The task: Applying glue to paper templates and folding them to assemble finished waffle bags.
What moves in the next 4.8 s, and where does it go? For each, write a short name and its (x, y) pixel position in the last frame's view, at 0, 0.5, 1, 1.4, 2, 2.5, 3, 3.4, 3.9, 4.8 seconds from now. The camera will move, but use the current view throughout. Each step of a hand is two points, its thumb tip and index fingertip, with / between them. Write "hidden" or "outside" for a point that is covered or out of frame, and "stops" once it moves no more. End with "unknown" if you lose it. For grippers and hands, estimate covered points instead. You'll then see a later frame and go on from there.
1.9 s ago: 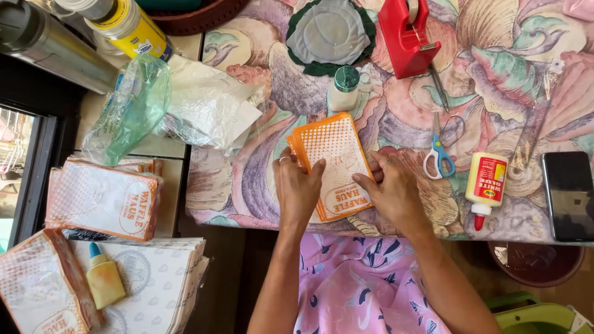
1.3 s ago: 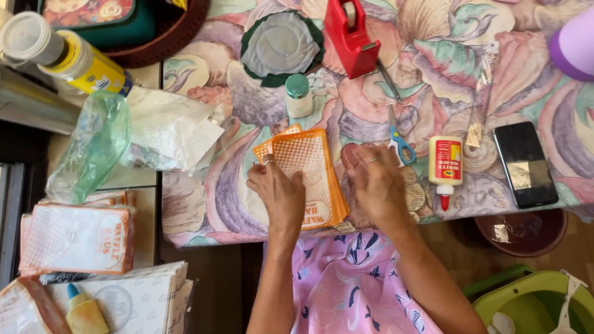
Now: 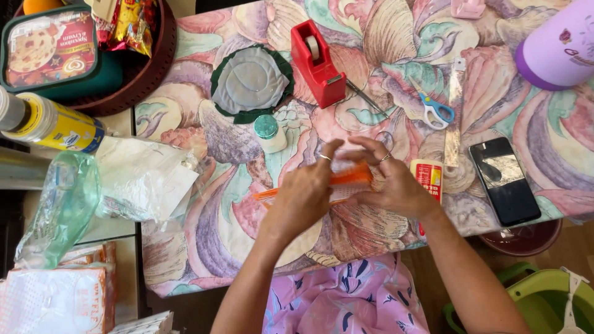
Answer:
stack of orange and white waffle bag templates: (336, 186) (326, 198) (331, 175) (341, 154) (333, 149) stops
white glue bottle with red nozzle: (428, 184) (428, 184) (428, 184) (428, 184) (428, 184) (427, 185) (440, 174) (426, 176) (428, 181) (435, 179)
small white jar with teal lid: (270, 134) (270, 134) (270, 134) (274, 130) (227, 127) stops
small bunch of orange and white waffle bags: hidden hidden hidden hidden hidden hidden hidden (330, 157) (321, 200) (314, 218)
left hand: (323, 191)/(342, 143) (321, 219)/(292, 184) (313, 181)/(288, 168) (292, 150)/(241, 125) (249, 137)/(194, 125) (325, 176)/(332, 166) (325, 175)/(330, 169) (339, 180)/(330, 183) (333, 220)/(329, 221) (325, 238)/(328, 234)
right hand: (343, 206)/(348, 137) (346, 211)/(350, 187) (363, 183)/(371, 160) (368, 159)/(375, 133) (371, 147)/(379, 128) (418, 193)/(444, 175) (445, 174)/(446, 158) (418, 181)/(438, 168) (423, 181)/(440, 168) (426, 175)/(436, 171)

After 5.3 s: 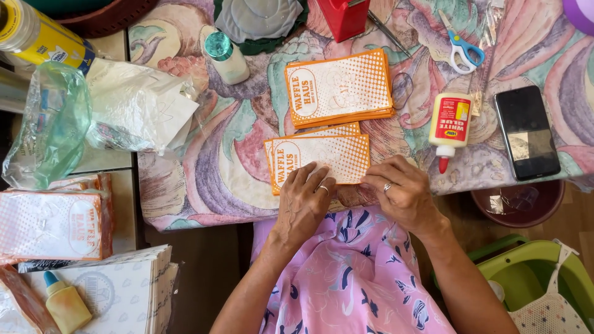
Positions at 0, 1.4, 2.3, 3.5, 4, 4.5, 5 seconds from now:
small bunch of orange and white waffle bags: (317, 161) (289, 179) (242, 140) (233, 150) stops
orange and white waffle bag: hidden hidden hidden (336, 85) (325, 80) (332, 80) (309, 62)
left hand: (338, 184)/(334, 183) (316, 203)/(297, 192) (253, 169)/(254, 169) (322, 109)/(317, 110) (305, 101)/(306, 97) (320, 104)/(322, 96) (291, 94)/(292, 92)
right hand: (367, 175)/(363, 180) (343, 183)/(340, 187) (378, 106)/(379, 108) (380, 117)/(389, 102) (388, 108)/(386, 111) (384, 103)/(383, 103) (373, 123)/(372, 108)

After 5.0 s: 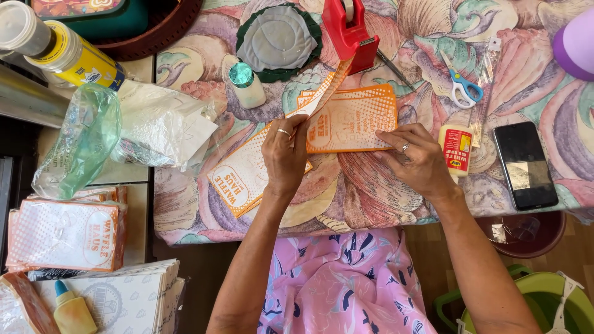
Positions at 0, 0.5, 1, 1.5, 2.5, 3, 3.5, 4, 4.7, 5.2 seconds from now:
stack of orange and white waffle bag templates: (351, 120) (351, 120) (351, 120) (351, 120) (351, 120) (359, 103) (376, 77) (381, 65) stops
orange and white waffle bag: (321, 93) (351, 152) (347, 158) (243, 158) (257, 161) stops
orange and white waffle bag: hidden (352, 130) (336, 145) (362, 145) (295, 157) (294, 132) stops
left hand: (304, 121)/(305, 119) (332, 173)/(333, 175) (331, 181)/(331, 178) (254, 172)/(250, 177) (279, 182)/(271, 174) (353, 158)/(353, 142) (347, 123)/(342, 127) (342, 120)/(350, 109) (376, 135)/(366, 117) (385, 154)/(360, 158)
right hand: (379, 150)/(378, 136) (375, 163)/(382, 140) (345, 187)/(375, 138) (388, 160)/(402, 145) (289, 179)/(299, 169) (396, 145)/(393, 133) (408, 121)/(403, 114) (392, 111)/(393, 106) (385, 121)/(385, 104) (373, 122)/(382, 110)

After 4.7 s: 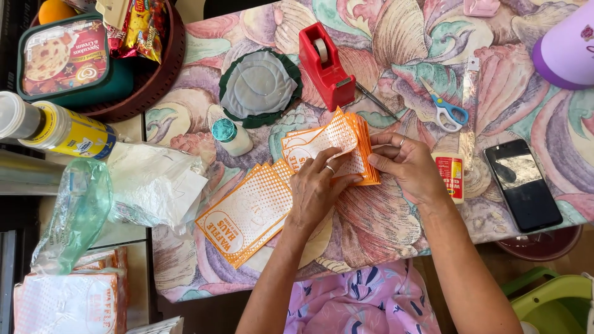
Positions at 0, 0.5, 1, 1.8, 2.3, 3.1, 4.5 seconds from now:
stack of orange and white waffle bag templates: (332, 148) (330, 157) (362, 163) (432, 155) (423, 221) (320, 252) (374, 239)
left hand: (359, 175)/(347, 157) (369, 196)/(346, 199) (352, 160)/(348, 142) (357, 162)/(362, 155) (377, 191)/(355, 193) (343, 179)/(339, 185) (346, 235)/(337, 195)
right hand: (368, 158)/(366, 140) (355, 162)/(363, 148) (386, 160)/(390, 151) (407, 154)/(425, 140) (384, 175)/(419, 157) (353, 243)/(354, 219) (401, 209)/(415, 187)

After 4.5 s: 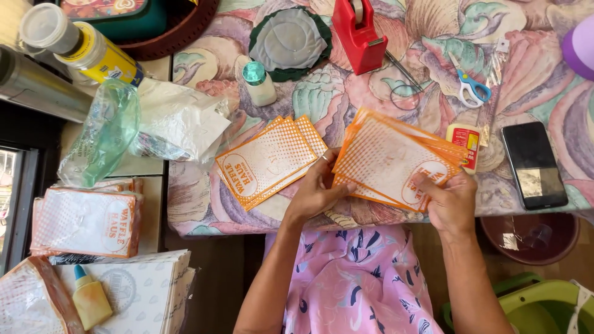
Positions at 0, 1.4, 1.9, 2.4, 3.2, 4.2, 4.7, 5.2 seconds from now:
stack of orange and white waffle bag templates: (397, 162) (366, 164) (364, 161) (388, 170) (388, 106) stops
white glue bottle with red nozzle: (463, 148) (463, 148) (463, 148) (463, 148) (463, 148) (463, 148) (459, 151) (486, 158)
orange and white waffle bag: hidden hidden hidden hidden hidden (383, 118) (380, 118) (368, 138)
left hand: (357, 190)/(353, 153) (360, 175)/(362, 175) (361, 169)/(361, 163) (373, 181)/(359, 149) (312, 179)/(293, 108) (295, 156)/(264, 106) (355, 141)/(350, 115) (366, 156)/(362, 164)
right hand: (412, 174)/(428, 154) (395, 165)/(408, 157) (403, 161)/(392, 137) (368, 188)/(381, 152) (411, 102)/(409, 102) (441, 130)/(441, 122) (455, 156)/(474, 150) (484, 161)/(488, 153)

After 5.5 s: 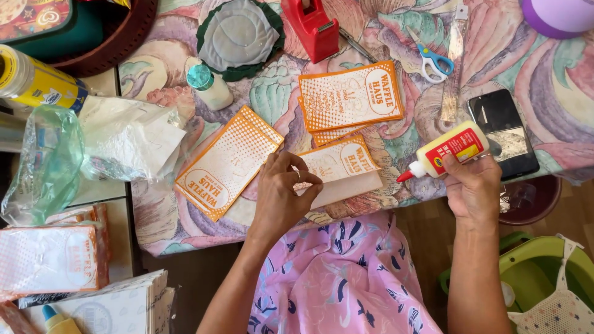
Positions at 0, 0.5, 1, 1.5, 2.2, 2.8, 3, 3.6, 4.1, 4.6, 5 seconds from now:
stack of orange and white waffle bag templates: (350, 98) (350, 98) (350, 98) (350, 98) (357, 100) (377, 68) (359, 97) (340, 96) stops
orange and white waffle bag: (338, 169) (328, 175) (328, 191) (383, 154) (365, 90) hidden hidden hidden hidden hidden hidden
orange and white waffle bag: hidden hidden hidden hidden hidden hidden hidden hidden (337, 97) (328, 162) (324, 163)
left hand: (321, 183)/(319, 182) (327, 211)/(327, 192) (302, 221)/(311, 212) (278, 175)/(270, 162) (319, 105)/(317, 118) (345, 105)/(302, 50) (337, 115)/(325, 75) (339, 85)/(345, 63) (347, 122)/(350, 119) (354, 171)/(340, 170) (347, 173)/(347, 164)
right hand: (446, 159)/(459, 138) (447, 148)/(452, 138) (428, 151)/(445, 136) (387, 174)/(409, 197) (339, 144)/(353, 107) (382, 101)/(386, 89) (358, 126)/(364, 106) (353, 175)/(359, 147) (434, 161)/(462, 144) (456, 153)/(465, 135) (448, 157)/(463, 140)

